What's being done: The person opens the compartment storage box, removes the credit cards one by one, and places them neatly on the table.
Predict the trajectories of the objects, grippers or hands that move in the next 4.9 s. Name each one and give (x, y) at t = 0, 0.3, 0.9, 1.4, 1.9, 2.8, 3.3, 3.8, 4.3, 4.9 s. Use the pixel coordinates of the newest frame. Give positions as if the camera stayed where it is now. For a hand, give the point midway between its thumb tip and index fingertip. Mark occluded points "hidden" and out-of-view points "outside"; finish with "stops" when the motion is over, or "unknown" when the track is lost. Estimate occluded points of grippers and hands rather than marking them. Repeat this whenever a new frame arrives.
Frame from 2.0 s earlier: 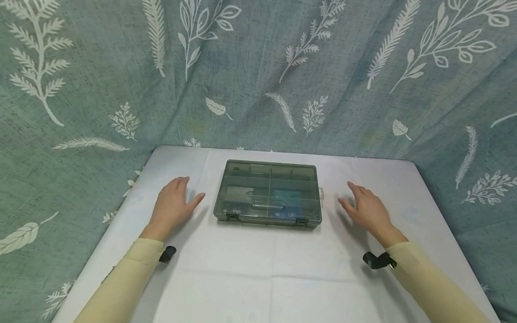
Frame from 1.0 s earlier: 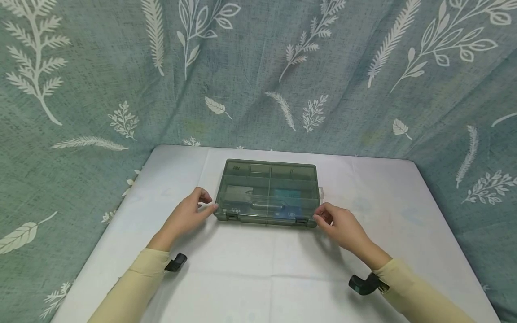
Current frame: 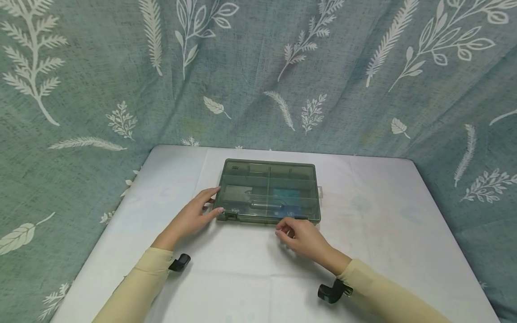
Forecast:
right hand: (266, 232) (258, 233) (241, 233) (230, 228) (224, 225) (220, 217) (218, 220) (217, 225) (221, 225) (235, 225)

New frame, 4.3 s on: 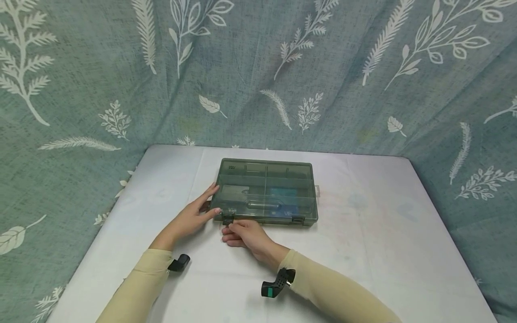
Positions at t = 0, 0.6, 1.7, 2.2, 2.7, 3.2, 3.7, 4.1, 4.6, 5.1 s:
right hand: (218, 225) (232, 225) (260, 226) (274, 225) (281, 222) (281, 226) (282, 227) (288, 228) (301, 228) (310, 210)

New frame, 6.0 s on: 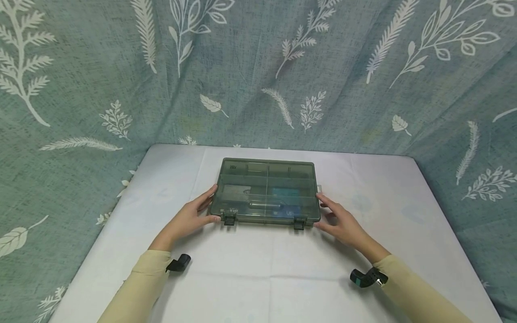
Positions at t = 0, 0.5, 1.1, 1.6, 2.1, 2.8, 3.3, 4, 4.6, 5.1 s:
translucent green compartment storage box: (267, 191) (267, 192) (265, 197) (264, 204) (262, 214) (262, 213) (263, 207) (263, 201) (262, 197) (263, 196)
left hand: (210, 201) (210, 201) (204, 198) (199, 192) (195, 185) (190, 167) (191, 154) (197, 142) (198, 146) (202, 156)
right hand: (305, 209) (305, 209) (309, 206) (315, 200) (320, 193) (323, 173) (319, 162) (314, 151) (312, 151) (309, 158)

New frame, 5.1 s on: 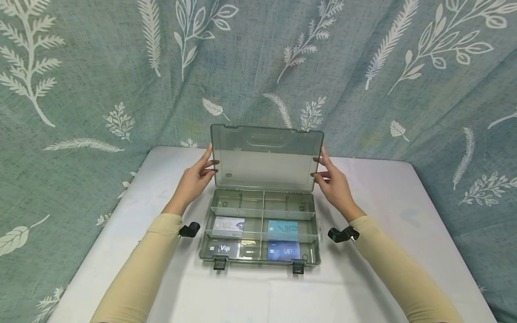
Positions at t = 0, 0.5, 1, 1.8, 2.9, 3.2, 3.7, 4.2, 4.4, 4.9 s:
translucent green compartment storage box: (263, 198) (262, 199) (263, 200) (263, 205) (263, 210) stops
left hand: (204, 159) (205, 165) (207, 173) (207, 177) (207, 182) (206, 185) (203, 191) (205, 198) (205, 203) (206, 215)
right hand: (309, 161) (304, 172) (302, 179) (300, 185) (300, 188) (301, 190) (303, 192) (299, 198) (298, 201) (293, 214)

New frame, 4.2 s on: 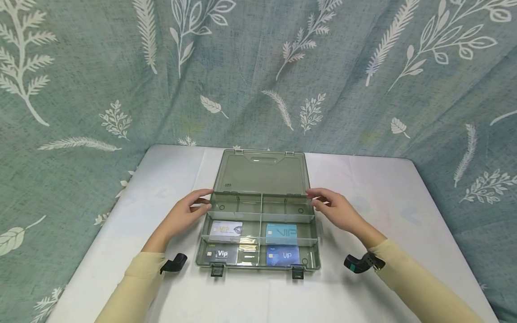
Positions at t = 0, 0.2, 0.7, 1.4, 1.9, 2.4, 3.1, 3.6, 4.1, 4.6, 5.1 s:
teal VIP card: (282, 232) (282, 232) (282, 232) (282, 232) (281, 232) (277, 232) (277, 231) (274, 230) stops
left hand: (203, 197) (203, 202) (205, 214) (204, 222) stops
right hand: (299, 196) (297, 200) (293, 213) (288, 220) (285, 224) (280, 226) (282, 221) (280, 216) (275, 213) (265, 218) (266, 221)

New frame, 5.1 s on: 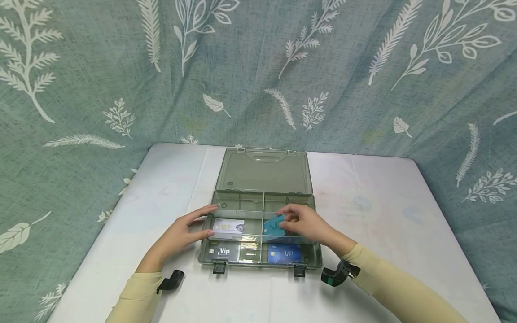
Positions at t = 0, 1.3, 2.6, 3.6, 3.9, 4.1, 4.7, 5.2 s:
teal VIP card: (275, 227) (285, 225) (327, 207) stops
right hand: (268, 220) (283, 218) (326, 201) (329, 203) stops

